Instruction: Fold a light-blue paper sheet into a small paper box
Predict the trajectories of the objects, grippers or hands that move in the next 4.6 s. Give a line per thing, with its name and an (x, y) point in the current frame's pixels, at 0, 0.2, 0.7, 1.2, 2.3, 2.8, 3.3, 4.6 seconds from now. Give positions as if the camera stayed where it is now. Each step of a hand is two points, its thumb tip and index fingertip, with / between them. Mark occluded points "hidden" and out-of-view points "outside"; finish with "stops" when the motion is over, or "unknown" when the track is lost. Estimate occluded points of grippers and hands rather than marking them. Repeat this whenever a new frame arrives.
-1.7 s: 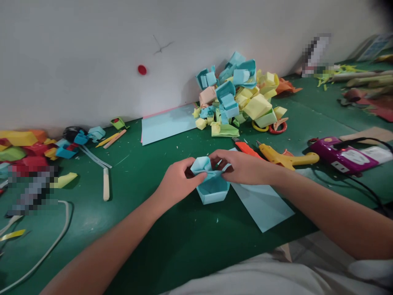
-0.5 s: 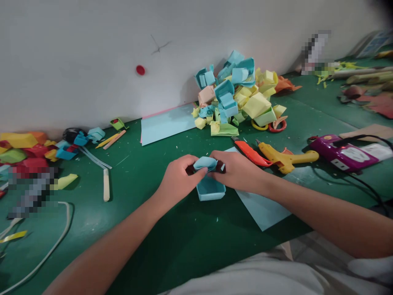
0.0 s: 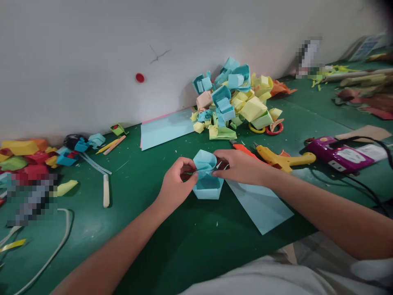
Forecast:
light-blue folded paper box: (207, 175) (208, 173) (205, 179) (203, 177) (202, 169) (206, 176) (207, 179) (204, 170)
left hand: (198, 174)/(195, 170) (197, 174)/(198, 171) (190, 175)/(188, 165) (184, 177)/(187, 177) (185, 165)/(184, 162) (191, 170)/(196, 169) (196, 174)/(203, 172) (187, 164)/(185, 167)
right hand: (213, 173)/(216, 169) (214, 170)/(214, 167) (216, 169)/(214, 162) (221, 169)/(215, 169) (214, 162)/(213, 160) (215, 166)/(214, 157) (213, 171)/(207, 142) (214, 162)/(209, 132)

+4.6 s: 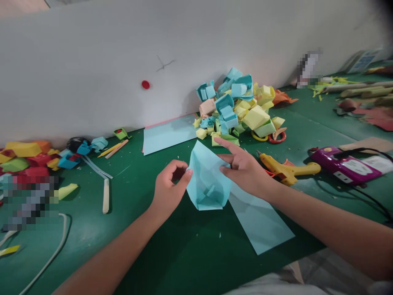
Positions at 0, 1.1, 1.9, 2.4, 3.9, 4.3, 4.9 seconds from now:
light-blue folded paper box: (208, 178) (217, 182) (217, 174) (215, 183) (217, 193) (214, 194) (208, 197)
left hand: (191, 171)/(189, 174) (199, 177)/(203, 177) (205, 181)/(203, 181) (203, 186)/(189, 197) (211, 187)/(207, 184) (202, 188)/(200, 192) (202, 191)/(194, 203)
right hand: (219, 170)/(214, 140) (220, 176)/(207, 151) (226, 162)/(216, 138) (221, 170)/(208, 146) (211, 181)/(204, 170) (213, 183)/(211, 181) (212, 187)/(215, 194)

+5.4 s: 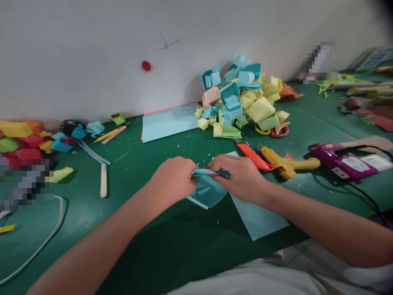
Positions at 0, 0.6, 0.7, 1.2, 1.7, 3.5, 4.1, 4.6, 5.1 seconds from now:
light-blue folded paper box: (207, 187) (206, 188) (206, 188) (206, 188) (204, 184) (215, 185) (208, 178) (203, 166) (202, 175)
left hand: (193, 178)/(189, 187) (194, 181)/(190, 186) (195, 181)/(191, 185) (192, 177)/(190, 184) (184, 179)/(187, 178) unknown
right hand: (211, 174)/(214, 179) (210, 174)/(212, 179) (211, 173)/(212, 178) (214, 174)/(213, 180) (221, 178)/(214, 181) (213, 172)/(219, 172) (211, 172)/(206, 158) (212, 161)/(218, 164) (209, 171)/(208, 173)

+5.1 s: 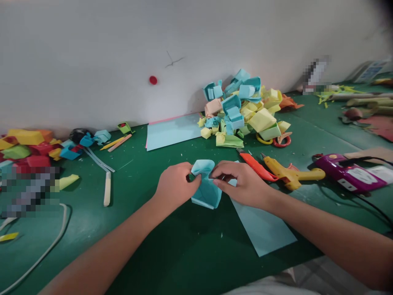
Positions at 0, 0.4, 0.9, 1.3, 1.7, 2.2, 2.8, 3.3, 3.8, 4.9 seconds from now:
light-blue folded paper box: (206, 184) (210, 187) (209, 185) (211, 185) (212, 188) (212, 190) (209, 182) (210, 185) (209, 189) (207, 185)
left hand: (200, 175)/(190, 183) (203, 180)/(204, 185) (203, 177)/(201, 184) (205, 177)/(201, 183) (204, 180)/(206, 184) (202, 185)/(208, 184) (198, 179)/(199, 169) (200, 186)/(206, 187) (202, 184)/(204, 179) (200, 182)/(203, 178)
right hand: (213, 180)/(212, 183) (214, 179)/(216, 180) (215, 181)/(204, 180) (214, 181)/(209, 181) (210, 179)/(211, 172) (217, 180)/(221, 185) (219, 177)/(218, 179) (221, 177)/(220, 177) (213, 181)/(220, 183) (213, 180)/(218, 178)

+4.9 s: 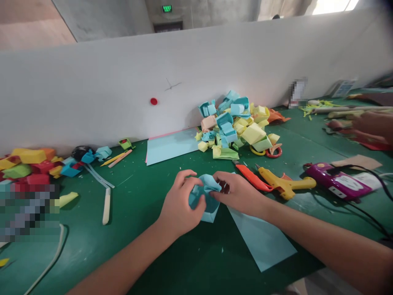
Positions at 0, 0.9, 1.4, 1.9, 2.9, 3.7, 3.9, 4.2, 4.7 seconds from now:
left hand: (200, 195)/(203, 191) (204, 199)/(202, 205) (205, 200)/(205, 204) (198, 190)/(188, 181) (207, 196)/(201, 172) (207, 188)/(203, 183) (203, 188)/(203, 188) (204, 193)/(203, 192) (205, 193)/(202, 196)
right hand: (212, 193)/(217, 191) (210, 192)/(214, 181) (205, 197)/(210, 192) (210, 191)/(207, 191) (211, 188)/(214, 189) (212, 191)/(214, 194) (213, 197)/(216, 195) (215, 193)/(220, 198) (216, 196)/(216, 197)

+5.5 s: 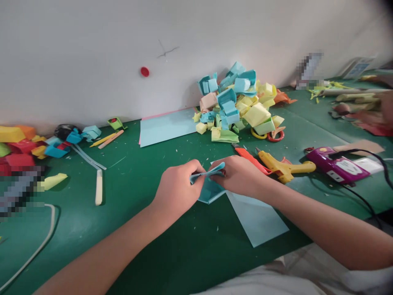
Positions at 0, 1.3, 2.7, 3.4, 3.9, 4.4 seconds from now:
light-blue folded paper box: (209, 183) (211, 181) (206, 173) (209, 166) (207, 159) (199, 169)
left hand: (201, 175)/(202, 180) (195, 175)/(193, 174) (196, 171)/(195, 171) (196, 165)/(189, 168) (195, 151)/(196, 155) (176, 166)/(178, 156)
right hand: (215, 178)/(216, 180) (217, 178)/(225, 180) (214, 171)/(216, 173) (216, 163)/(223, 169) (215, 154)/(217, 164) (210, 162)/(209, 171)

